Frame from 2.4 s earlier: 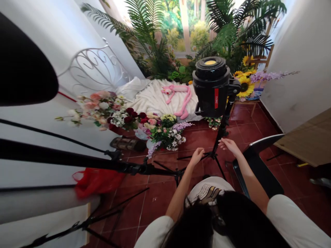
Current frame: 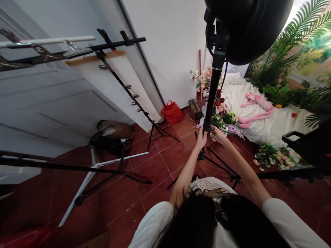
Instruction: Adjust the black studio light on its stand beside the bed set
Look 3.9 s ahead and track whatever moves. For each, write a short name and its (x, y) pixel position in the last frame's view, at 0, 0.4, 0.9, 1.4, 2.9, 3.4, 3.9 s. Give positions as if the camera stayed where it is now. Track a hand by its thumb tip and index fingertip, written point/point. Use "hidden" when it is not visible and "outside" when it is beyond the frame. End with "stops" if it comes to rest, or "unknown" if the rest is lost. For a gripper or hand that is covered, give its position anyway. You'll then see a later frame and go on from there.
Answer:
black studio light with round reflector: (247, 26) (248, 27) (244, 24) (227, 18) outside outside outside
right hand: (210, 129)/(209, 128) (209, 129)/(212, 129) (198, 130)/(201, 121) unknown

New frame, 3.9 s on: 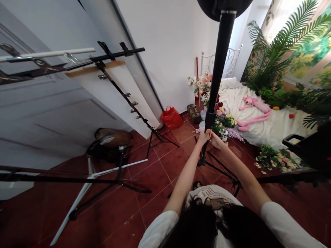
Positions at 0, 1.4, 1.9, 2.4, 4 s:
black LED studio light with red label: (318, 147) (318, 147) (318, 147) (318, 147) outside
black studio light with round reflector: (225, 8) (205, 15) hidden hidden hidden
right hand: (209, 130)/(208, 136) (264, 174)/(266, 173) (296, 222)/(299, 221) (289, 189)/(280, 188) (301, 168)/(314, 172)

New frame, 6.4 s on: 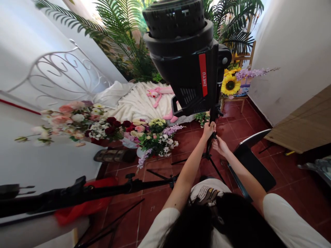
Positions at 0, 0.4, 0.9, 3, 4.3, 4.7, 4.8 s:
black LED studio light with red label: (183, 59) (183, 58) (182, 59) (188, 94) stops
left hand: (213, 121)/(214, 130) (212, 121)/(214, 130) (212, 121)/(214, 130) (116, 194)/(123, 182) (113, 190)/(131, 180) stops
right hand: (216, 133)/(217, 141) (211, 136)/(220, 140) (210, 137)/(217, 143) (179, 171)/(188, 172) (126, 176)/(139, 170) (121, 176)/(134, 173) (124, 175)/(136, 175)

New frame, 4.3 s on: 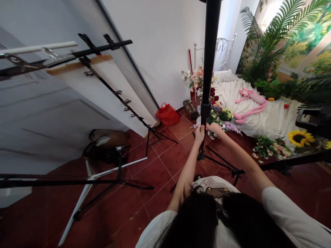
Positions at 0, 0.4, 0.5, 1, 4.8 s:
black studio light with round reflector: (211, 1) (212, 1) (211, 1) outside (203, 28)

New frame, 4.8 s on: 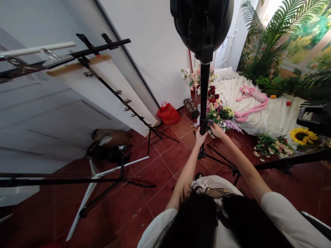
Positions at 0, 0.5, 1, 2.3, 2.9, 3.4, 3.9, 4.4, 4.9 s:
black LED studio light with red label: (320, 114) (320, 114) (320, 114) (320, 114) (320, 114) (320, 114) outside outside outside
black studio light with round reflector: (202, 24) (203, 23) (204, 24) (203, 23) (220, 45) stops
right hand: (207, 124)/(206, 123) (205, 123)/(205, 122) (203, 122)/(207, 124) (223, 135)/(222, 135) (273, 178)/(273, 177) (279, 179)/(276, 177) (281, 170)/(279, 175) (285, 168)/(278, 176) (288, 167)/(304, 170)

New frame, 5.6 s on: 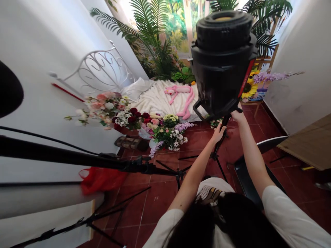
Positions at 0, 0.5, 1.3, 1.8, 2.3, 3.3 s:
black LED studio light with red label: (222, 65) (212, 84) (212, 96) (212, 93) stops
right hand: (223, 104)/(227, 102) (219, 116)/(223, 112) (219, 120)/(222, 116) (224, 132)/(227, 126) (226, 138)/(230, 137) (225, 138)/(230, 137)

